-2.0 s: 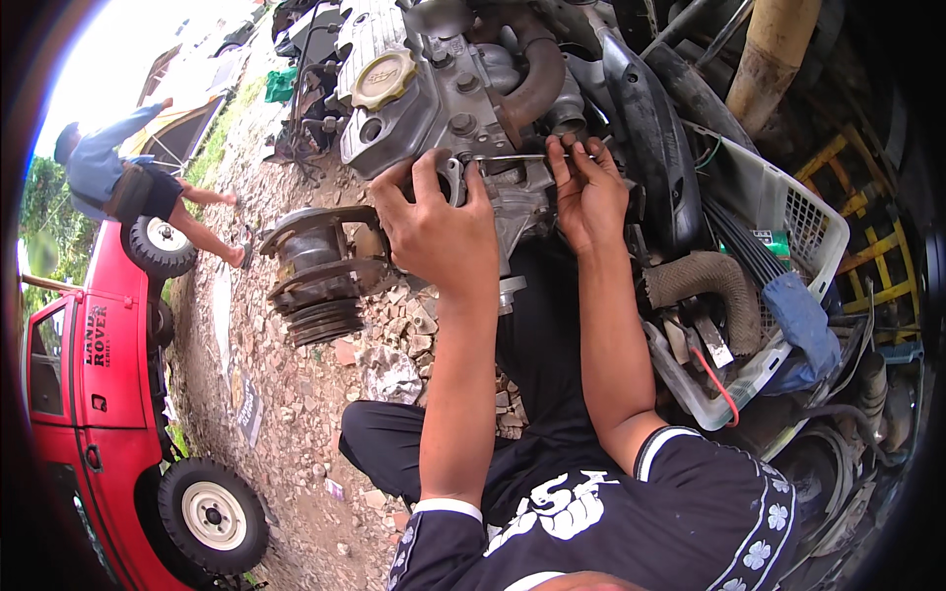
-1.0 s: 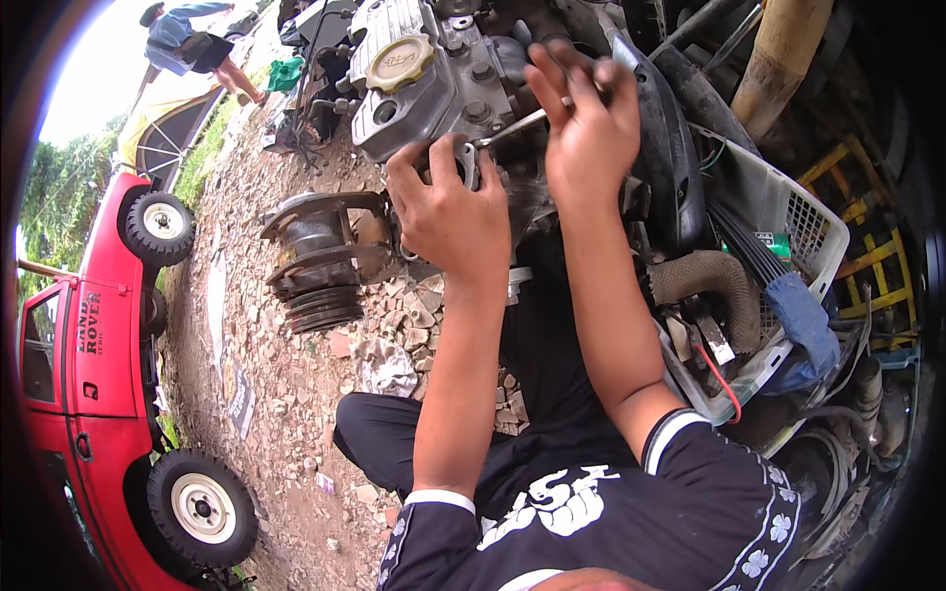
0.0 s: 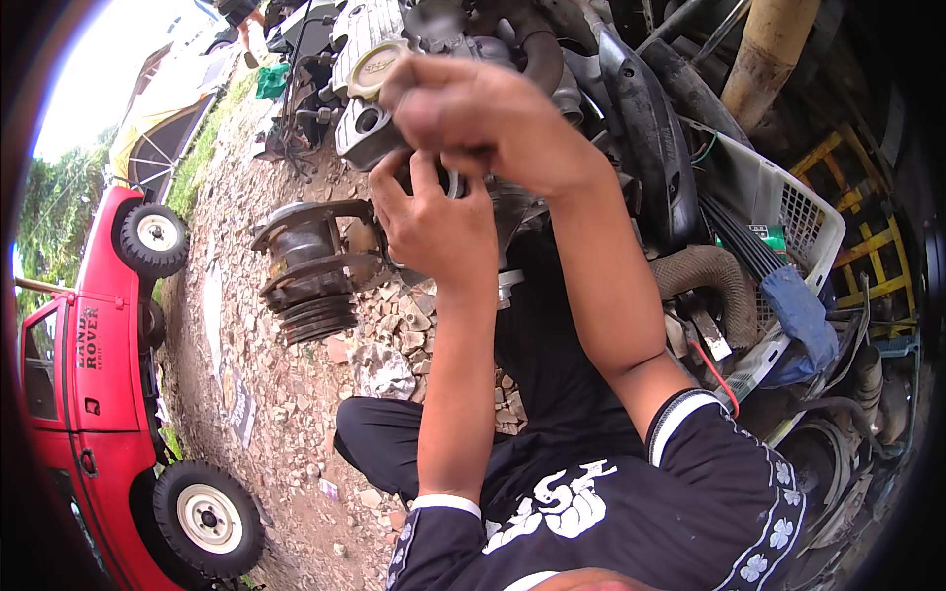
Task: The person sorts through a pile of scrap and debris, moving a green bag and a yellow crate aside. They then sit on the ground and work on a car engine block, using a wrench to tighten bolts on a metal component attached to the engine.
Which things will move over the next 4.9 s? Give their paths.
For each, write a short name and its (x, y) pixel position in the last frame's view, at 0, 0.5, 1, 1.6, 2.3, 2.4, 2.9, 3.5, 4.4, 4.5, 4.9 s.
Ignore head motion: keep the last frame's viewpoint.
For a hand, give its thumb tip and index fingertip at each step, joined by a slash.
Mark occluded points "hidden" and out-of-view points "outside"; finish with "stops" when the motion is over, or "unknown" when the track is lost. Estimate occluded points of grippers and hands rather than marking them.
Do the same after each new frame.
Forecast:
silver combination wrench: (537, 123) (536, 140) (537, 140) (538, 139) (602, 138) (635, 135) (593, 142) (587, 134) (527, 168) (520, 171) (528, 152)
left hand: (460, 161)/(432, 147) (468, 161)/(437, 148) (463, 165)/(437, 150) (469, 160)/(439, 146) (471, 161)/(441, 147) (466, 163)/(443, 142) (468, 156)/(457, 148) (461, 143)/(449, 144) (382, 179)/(399, 152) (389, 187)/(404, 158) (403, 184)/(416, 161)
right hand: (431, 100)/(416, 97) (631, 81)/(618, 99) (486, 95)/(470, 135) (631, 90)/(627, 117) (667, 97)/(646, 114) (641, 98)/(630, 103) (580, 106)/(583, 119) (584, 105)/(585, 120) (485, 152)/(493, 143) (475, 155)/(483, 147) (480, 144)/(489, 133)

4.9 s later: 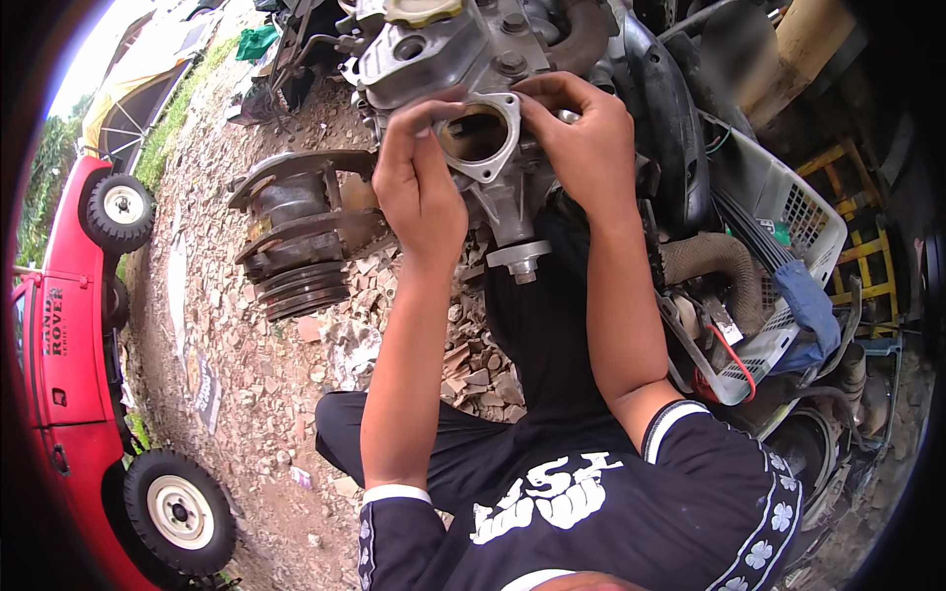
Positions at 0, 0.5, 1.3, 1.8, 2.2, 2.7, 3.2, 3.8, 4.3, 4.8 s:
silver combination wrench: (566, 117) (590, 115) hidden hidden hidden hidden hidden (617, 159) (603, 150) (587, 165)
left hand: (425, 134)/(444, 110) (387, 299)/(395, 286) (442, 392)/(431, 376) (481, 377)/(452, 351) (529, 273)/(466, 252) (552, 234)/(513, 231) (555, 221)/(506, 250) (546, 199)/(481, 213) (529, 180)/(460, 200) (533, 181)/(462, 213)
right hand: (516, 101)/(523, 92) (540, 99)/(545, 90) (609, 110)/(597, 88) (499, 109)/(522, 107) (504, 105)/(522, 105) (503, 96)/(514, 94) (507, 87)/(529, 91) (714, 85)/(700, 132) (675, 92)/(675, 124) (649, 131)/(658, 149)

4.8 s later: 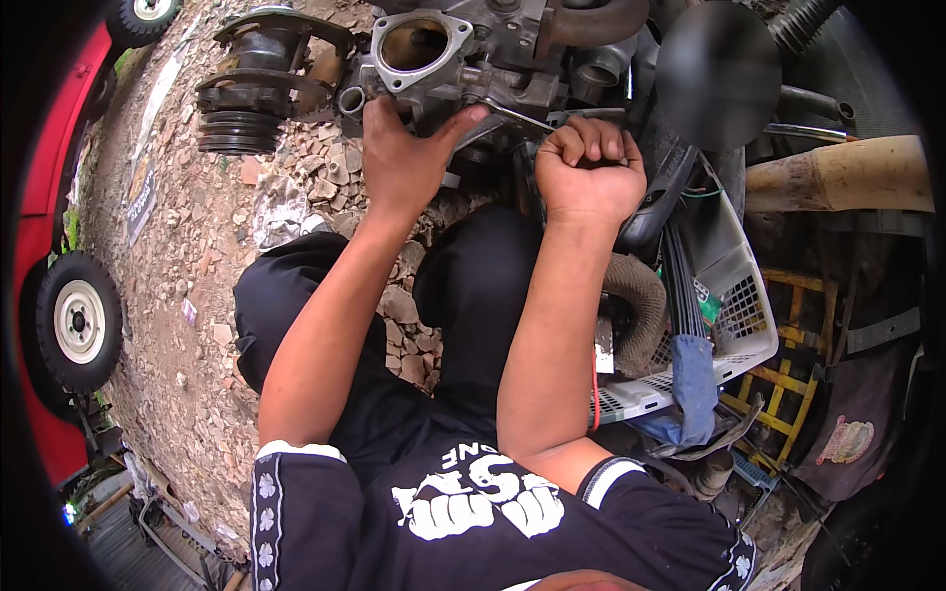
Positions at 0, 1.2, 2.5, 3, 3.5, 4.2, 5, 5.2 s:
silver combination wrench: (547, 129) (536, 126) (543, 104) (553, 104) (589, 105) (591, 95) (542, 54) (513, 47)
left hand: (483, 116)/(409, 116) (462, 109)/(403, 97) (475, 110)/(411, 102) (513, 149)/(493, 99) (558, 102)/(565, 84) (564, 117)/(553, 84) (529, 79)/(509, 64) (521, 75)/(514, 63)
right hand: (629, 133)/(625, 152) (591, 128)/(611, 123) (666, 84)/(637, 123) (661, 82)/(633, 115) (711, 181)/(695, 110) (748, 146)/(731, 57) (756, 74)/outside (749, 26)/outside

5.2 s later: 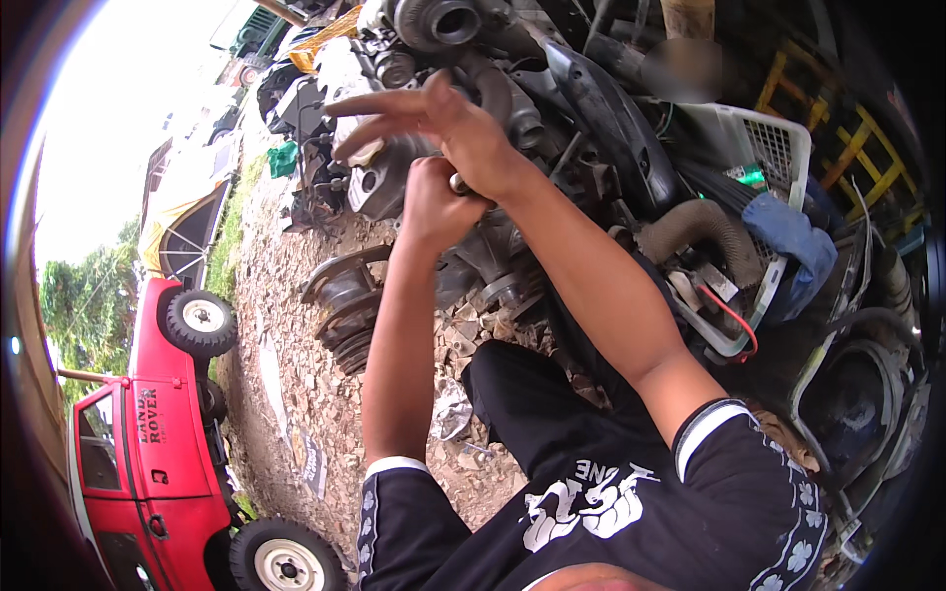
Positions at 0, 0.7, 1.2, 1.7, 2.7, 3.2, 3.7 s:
silver combination wrench: (458, 183) (505, 206) (542, 180) (578, 177) (531, 201) (522, 212) (529, 206)
left hand: (485, 189)/(477, 186) (494, 211)/(477, 180) (435, 324)/(419, 306) (440, 290)/(447, 280) (479, 254)/(419, 235) (489, 232)/(440, 188) (492, 229)/(445, 191)
right hand: (485, 61)/(368, 85) (526, 117)/(503, 144) (592, 117)/(581, 126) (606, 113)/(600, 122) (591, 155)/(576, 166) (582, 181)/(572, 182) (584, 177)/(577, 177)

